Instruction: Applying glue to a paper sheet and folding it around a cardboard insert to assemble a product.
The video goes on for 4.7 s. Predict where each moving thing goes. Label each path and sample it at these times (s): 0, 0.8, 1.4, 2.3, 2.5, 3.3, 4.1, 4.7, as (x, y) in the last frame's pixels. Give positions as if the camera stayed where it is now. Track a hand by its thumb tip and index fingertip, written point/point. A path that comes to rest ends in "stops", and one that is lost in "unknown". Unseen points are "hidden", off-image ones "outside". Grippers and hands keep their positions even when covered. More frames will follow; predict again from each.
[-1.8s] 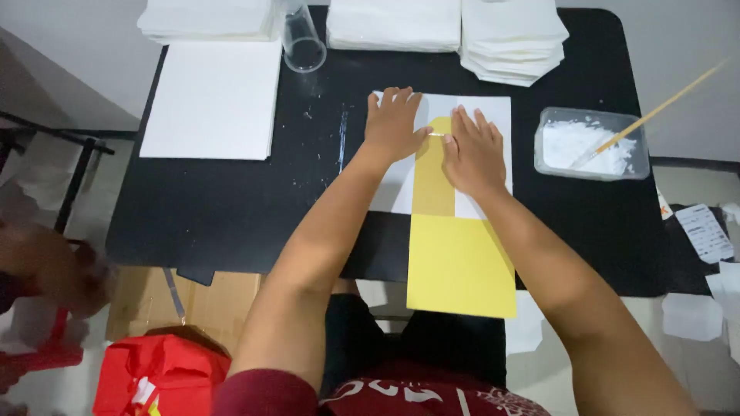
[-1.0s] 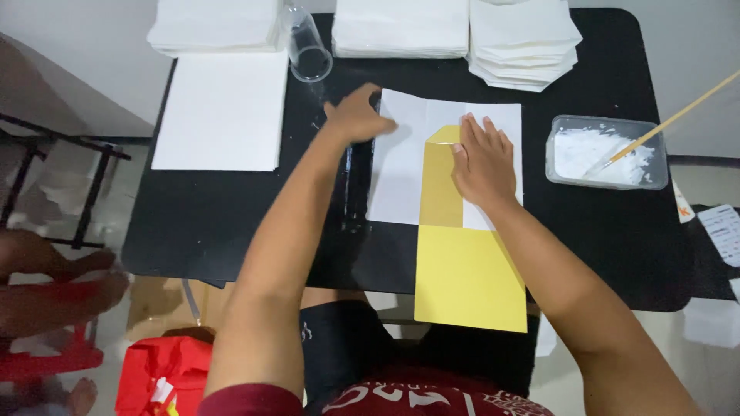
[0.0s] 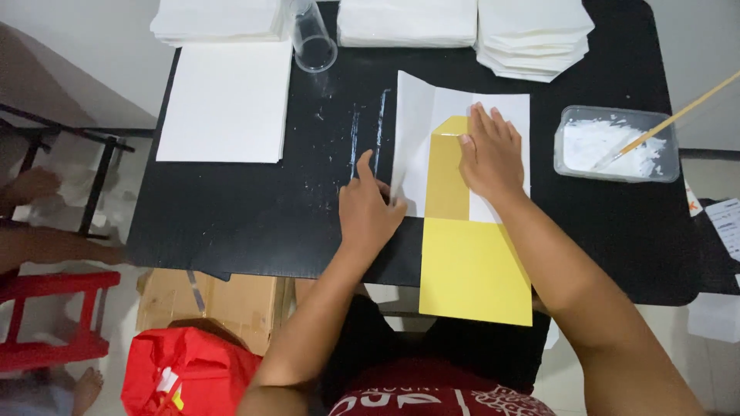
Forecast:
white paper sheet: (457, 153) (457, 152) (479, 154) stops
left hand: (393, 204)/(370, 153) (419, 215)/(373, 164) (444, 213)/(454, 183) (476, 209)/(480, 161) (484, 200)/(484, 155) (500, 154)/(489, 113) (487, 135)/(481, 99) (495, 253)/(491, 202)
right hand: (465, 132)/(471, 110) (473, 126)/(475, 104) (526, 118)/(509, 97) (527, 117)/(512, 96) (526, 115)/(512, 95) stops

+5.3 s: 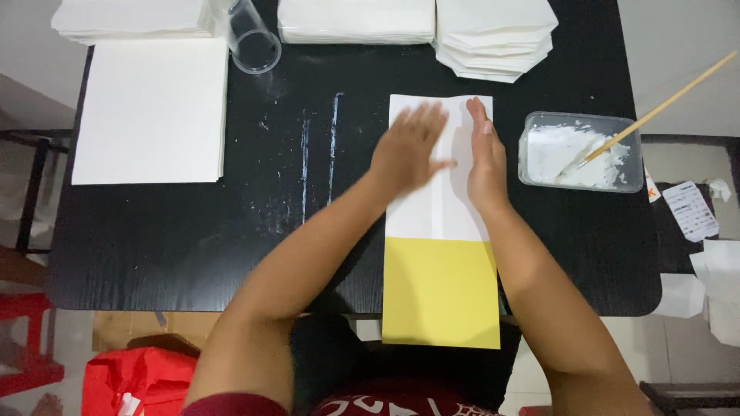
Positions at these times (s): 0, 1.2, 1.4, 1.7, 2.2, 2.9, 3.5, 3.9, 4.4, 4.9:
white paper sheet: (439, 169) (432, 169) (428, 166) (425, 162) (418, 164) (417, 170) (418, 178) (418, 179) (422, 189) (423, 191)
yellow cardboard insert: (441, 253) (436, 260) (431, 261) (428, 258) (426, 250) (421, 251) (424, 257) (423, 257) (430, 267) (432, 266)
left hand: (454, 160)/(447, 114) (391, 150)/(365, 127) (382, 142)/(362, 119) (380, 136)/(365, 114) (390, 152)/(375, 131) (387, 148)/(383, 137) (395, 158)/(402, 144) (388, 166)/(415, 147) (417, 195)/(425, 180) (413, 218)/(422, 205)
right hand: (491, 126)/(480, 102) (460, 139)/(488, 113) (463, 138)/(486, 111) (464, 135)/(492, 111) (446, 141)/(459, 126) (443, 140)/(457, 137) (443, 153)/(433, 147) (444, 161)/(427, 136) (444, 173)/(417, 167) (418, 196)/(418, 147)

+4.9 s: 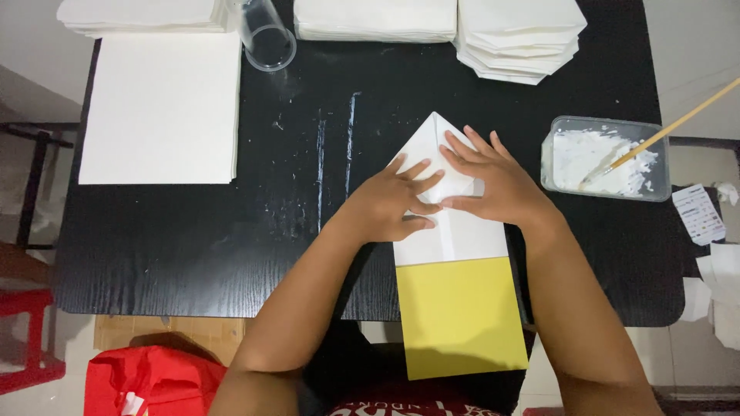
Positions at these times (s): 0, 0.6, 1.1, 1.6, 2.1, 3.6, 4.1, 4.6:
white paper sheet: (445, 196) (445, 194) (445, 195) (445, 195) (444, 194) (440, 173) stops
yellow cardboard insert: (454, 275) (452, 275) (451, 275) (452, 274) (451, 273) (443, 249) stops
left hand: (436, 225)/(444, 211) (452, 202)/(448, 139) (450, 210)/(452, 123) (454, 212)/(455, 125) (452, 194)/(457, 125) (450, 188)/(463, 114) (450, 205)/(455, 149) (414, 179)/(426, 155)
right hand: (440, 202)/(440, 151) (440, 212)/(449, 138) (440, 214)/(456, 131) (445, 192)/(462, 131) (452, 174)/(462, 127) (453, 169)/(461, 131) (460, 163)/(461, 129) (470, 161)/(460, 132)

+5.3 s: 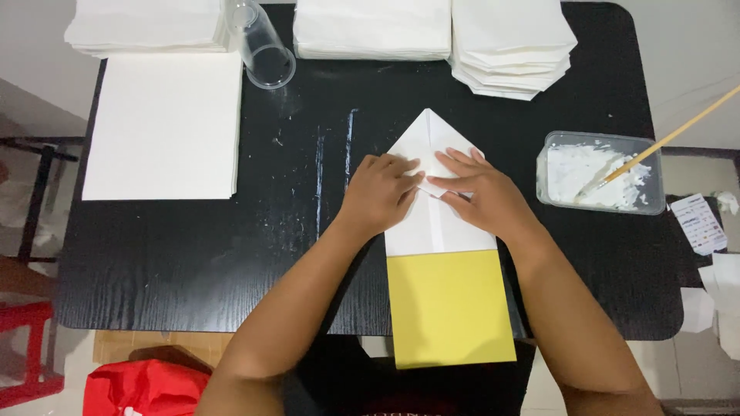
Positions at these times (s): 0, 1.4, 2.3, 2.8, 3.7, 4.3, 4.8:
white paper sheet: (437, 191) (434, 211) (430, 212) (421, 216) (421, 222) (408, 238) (408, 242)
yellow cardboard insert: (444, 267) (433, 292) (444, 290) (426, 294) (429, 308) (422, 323) (420, 325)
left hand: (416, 189)/(421, 182) (424, 196)/(425, 177) (419, 181)/(405, 178) (417, 181)/(386, 147) (420, 189)/(408, 160) (420, 186)/(405, 182) (421, 181)/(419, 171)
right hand: (442, 195)/(426, 182) (439, 180)/(435, 177) (449, 176)/(469, 164) (433, 202)/(465, 176) (428, 201)/(431, 162) (412, 220)/(418, 170) (411, 221)/(417, 167)

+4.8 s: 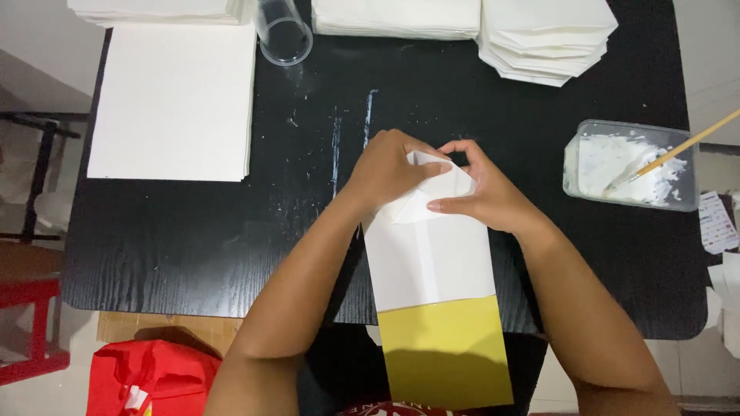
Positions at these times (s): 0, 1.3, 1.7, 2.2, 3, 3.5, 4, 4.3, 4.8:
white paper sheet: (429, 231) (444, 229) stops
yellow cardboard insert: (439, 317) (451, 309) stops
left hand: (448, 167)/(445, 156) (430, 181)/(445, 168) (435, 175)/(445, 176) (441, 188)/(435, 150) (446, 193)/(441, 160) (440, 171)/(440, 151) (441, 191)/(442, 160) (442, 175)/(442, 162) (444, 186)/(444, 165)
right hand: (434, 210)/(441, 153) (449, 196)/(455, 140) (451, 197)/(455, 139) (451, 196)/(457, 135) (450, 179)/(459, 136) (450, 181)/(460, 138) (458, 172)/(460, 143) (450, 177)/(456, 142) (457, 174)/(456, 144)

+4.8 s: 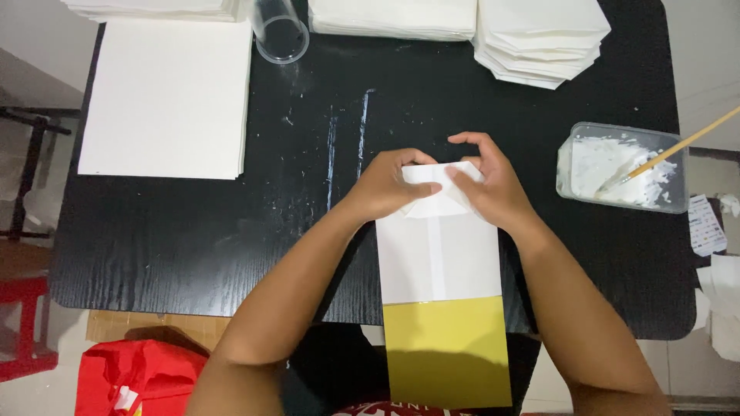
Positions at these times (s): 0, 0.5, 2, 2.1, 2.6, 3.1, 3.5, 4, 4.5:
white paper sheet: (439, 232) (438, 202) (444, 205) (445, 206) (447, 222) (448, 226) (446, 223) (441, 221) (440, 220)
yellow cardboard insert: (444, 313) (419, 283) (419, 276) (421, 276) (414, 286) (413, 290) (414, 290) (411, 300) (410, 306)
wooden glue brush: (671, 150) (671, 150) (702, 150) (700, 155) (674, 143) (669, 127) (602, 144) (569, 171) (564, 175)
left hand: (440, 186)/(439, 166) (433, 167)/(419, 127) (438, 202)/(434, 159) (440, 207)/(437, 160) (442, 225)/(449, 180) (460, 210)/(472, 199) (457, 223)/(462, 214) (482, 264)/(459, 234) (478, 265)/(452, 237)
right hand: (452, 174)/(452, 145) (491, 143)/(489, 127) (725, 135)/(735, 135) outside (728, 125)/(694, 143) (737, 128)/(712, 133) (665, 149)/(648, 137) (554, 175)/(557, 168) (534, 181)/(535, 177)

